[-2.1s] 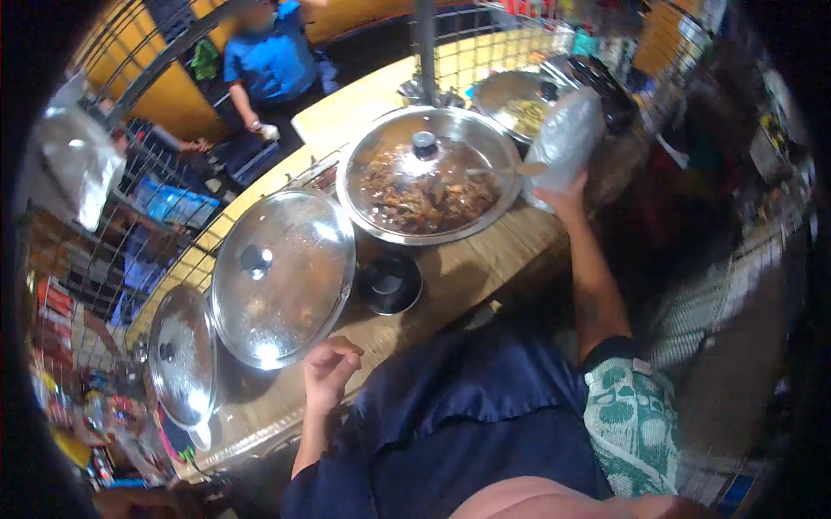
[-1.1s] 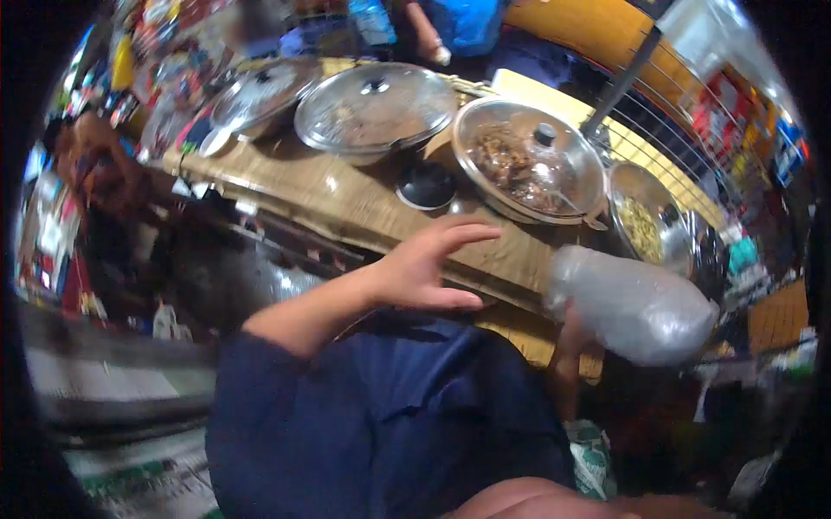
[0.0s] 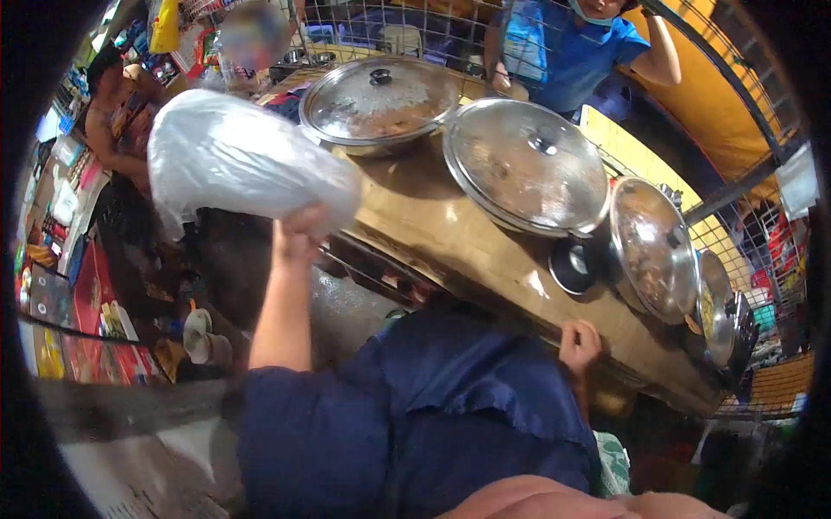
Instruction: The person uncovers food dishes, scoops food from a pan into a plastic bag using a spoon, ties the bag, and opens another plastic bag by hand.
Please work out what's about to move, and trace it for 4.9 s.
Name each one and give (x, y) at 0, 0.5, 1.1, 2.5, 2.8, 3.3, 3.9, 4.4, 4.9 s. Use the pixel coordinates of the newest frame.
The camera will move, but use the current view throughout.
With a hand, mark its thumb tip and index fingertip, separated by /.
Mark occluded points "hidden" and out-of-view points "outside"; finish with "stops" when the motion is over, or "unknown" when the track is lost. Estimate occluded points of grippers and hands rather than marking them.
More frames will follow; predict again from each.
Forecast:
plastic sleeve of white containers: (249, 162) (245, 79) (289, 59) (302, 54) (301, 55) (314, 51) stops
left hand: (317, 204)/(310, 183) (274, 103)/(273, 96) (310, 89)/(308, 78) (318, 91)/(317, 81) (308, 96)/(308, 83) (290, 90)/(286, 66) (441, 217)/(419, 192) (445, 212)/(421, 192) (446, 217)/(428, 196)
right hand: (570, 319)/(573, 320) (585, 302)/(577, 305) (580, 295)/(575, 305) (574, 291)/(575, 296) (573, 290)/(575, 293) (565, 306)/(568, 309) (611, 322)/(614, 324) (617, 328)/(620, 331) (625, 334)/(626, 339)

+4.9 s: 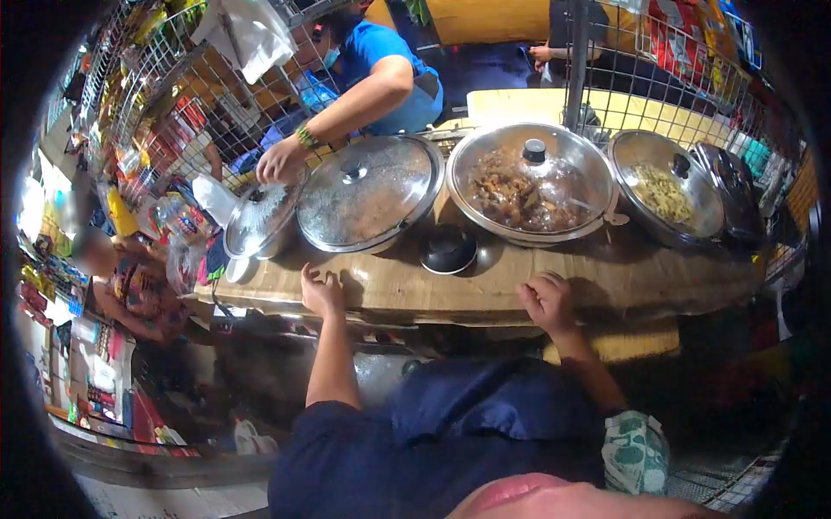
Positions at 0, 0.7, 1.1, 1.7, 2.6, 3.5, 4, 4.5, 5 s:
right hand: (523, 283)/(532, 287) (521, 283)/(529, 286) (519, 285)/(527, 287) (517, 284)/(524, 286) (521, 284)/(532, 288) (522, 285)/(531, 289) (537, 288)/(544, 286) (597, 251)/(603, 266) (599, 256)/(604, 267)

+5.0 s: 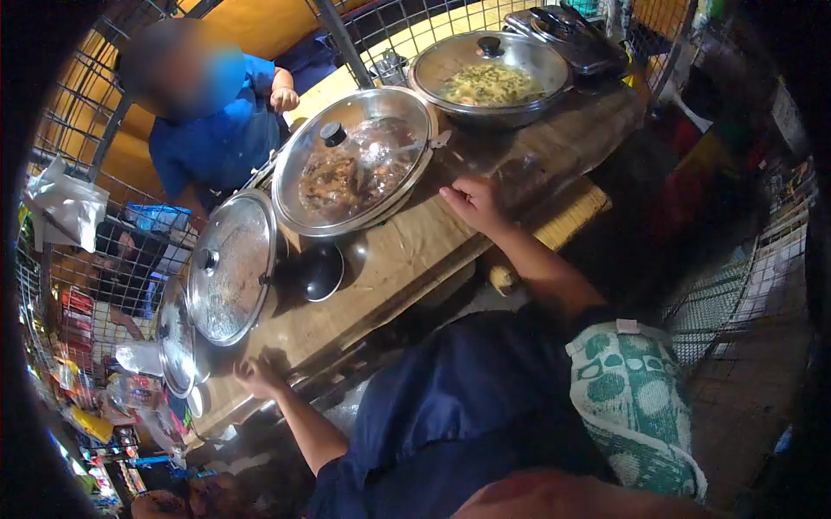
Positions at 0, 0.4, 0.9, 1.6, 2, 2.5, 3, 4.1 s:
black tongs: (571, 31) (571, 31) (571, 31) (571, 31) (571, 31) (571, 31) (571, 31) (552, 11)
left hand: (252, 353)/(237, 357) (251, 356)/(238, 357) (250, 356)/(237, 358) (251, 356)/(238, 357) (251, 356)/(238, 357) (256, 352)/(242, 353) (270, 348)/(254, 351) (350, 262)/(318, 279)
right hand: (445, 188)/(460, 194) (441, 190)/(458, 196) (443, 188)/(459, 196) (445, 189)/(462, 197) (442, 190)/(457, 197) (485, 184)/(491, 189) (630, 123)/(644, 121) (583, 22)/(579, 1)

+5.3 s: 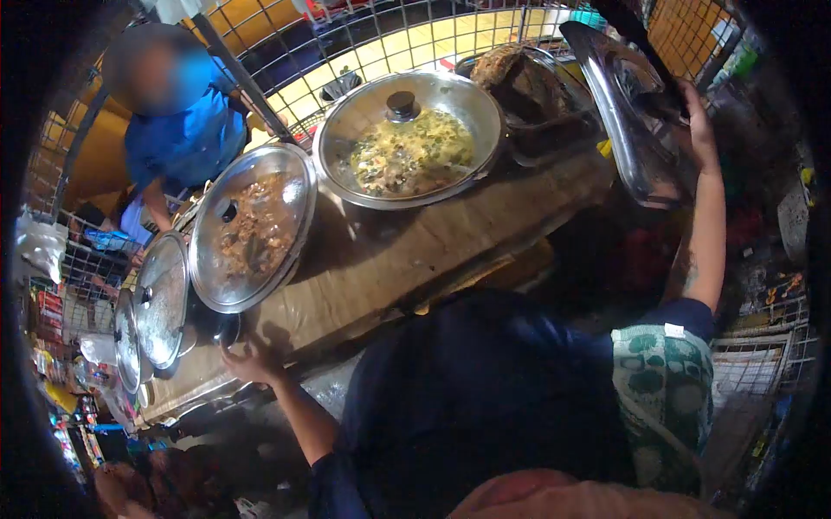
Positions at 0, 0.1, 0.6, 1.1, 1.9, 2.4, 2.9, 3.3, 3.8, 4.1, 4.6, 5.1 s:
black tongs: (643, 54) (628, 49) (422, 103) (351, 88) (551, 52) (535, 56) (524, 55) (521, 42) (530, 80) (546, 52) (557, 75) (604, 98)
rectangular metal lid: (630, 114) (616, 108) (484, 125) (418, 113) (410, 121) stops
right hand: (679, 87)/(667, 74) (678, 82)/(660, 64) (491, 81)/(463, 43) (416, 77)/(393, 50) (575, 73)/(589, 52) (577, 64)/(560, 31) (561, 55)/(545, 30) (585, 53)/(593, 35) (553, 67)/(569, 74) (570, 53)/(591, 55) (573, 94)/(595, 83) (632, 135)/(642, 105)

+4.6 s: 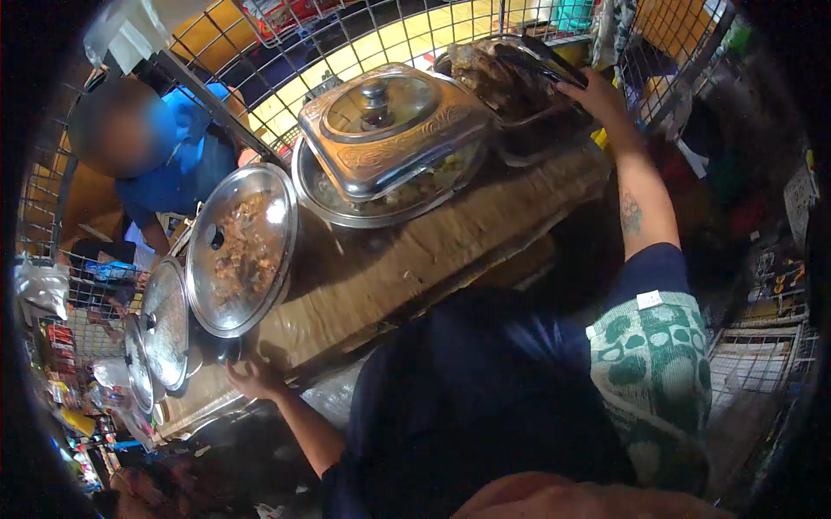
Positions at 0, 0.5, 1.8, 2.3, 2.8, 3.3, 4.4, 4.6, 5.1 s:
black tongs: (543, 62) (593, 85) (529, 167) (564, 126) (531, 126) (540, 132) hidden hidden hidden
rectangular metal lid: (390, 127) (390, 127) (390, 127) (391, 123) (432, 100) (534, 68) (496, 75) stops
round glass lid with black knob: (384, 171) (384, 171) (384, 171) (384, 171) (384, 171) (384, 171) (388, 143) (382, 135) (328, 176)
metal serving spoon: hidden hidden hidden hidden hidden hidden hidden (441, 174) (422, 131)
left hand: (245, 349)/(230, 355) (244, 346)/(221, 366) (478, 260)/(487, 209) (383, 98)/(355, 90) (416, 56)/(387, 57) (519, 42)/(501, 36) (386, 104)/(373, 102) (381, 94)/(371, 94) (303, 111)/(289, 112)
right hand: (560, 81)/(584, 67) (626, 122)/(635, 89) (643, 192)/(635, 180) (626, 103)/(619, 98) (578, 97)/(583, 91) (607, 148)/(615, 132) (502, 123)/(503, 119) (478, 150)/(476, 144) (428, 158)/(430, 143)

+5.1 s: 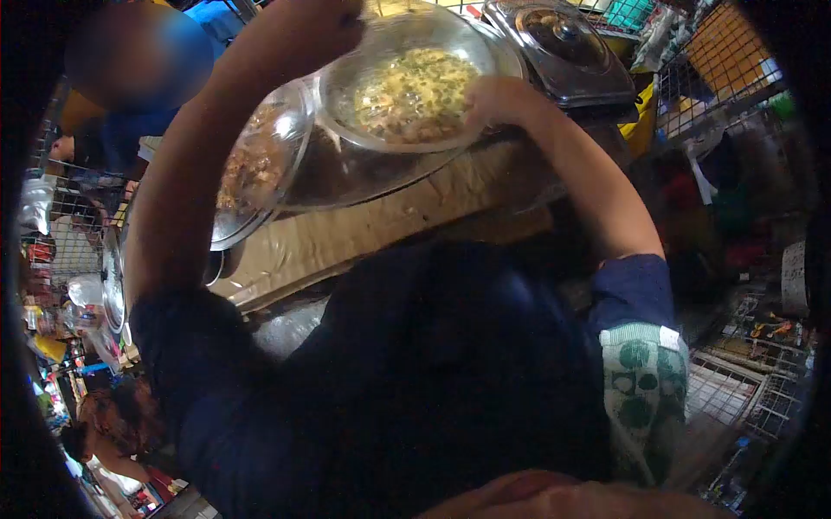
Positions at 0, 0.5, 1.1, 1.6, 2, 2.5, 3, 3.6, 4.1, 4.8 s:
round glass lid with black knob: (357, 97) (168, 233) (161, 326) (164, 319) (164, 321) (165, 331) (174, 330) (179, 351) (191, 343) (169, 292)
metal serving spoon: (468, 77) (457, 44) (418, 89) (493, 73) (404, 91) (467, 59) (413, 91) (439, 52) (357, 73) (421, 128)
left hand: (345, 21)/(327, 19) (120, 213)/(116, 208) (121, 337)/(119, 337) (123, 329)/(120, 329) (123, 331)/(121, 332) (124, 346)/(123, 347) (132, 340)/(130, 341) (141, 367)/(140, 367) (150, 355)/(146, 357) (122, 296)/(121, 295)
right hand: (466, 107)/(472, 92) (490, 36)/(486, 32) (464, 67)/(457, 60) (518, 70)/(508, 60) (446, 85)/(442, 79) (498, 34)/(496, 31) (451, 77)/(439, 77) (461, 51)/(462, 50) (400, 48)/(390, 45) (458, 139)/(456, 134)

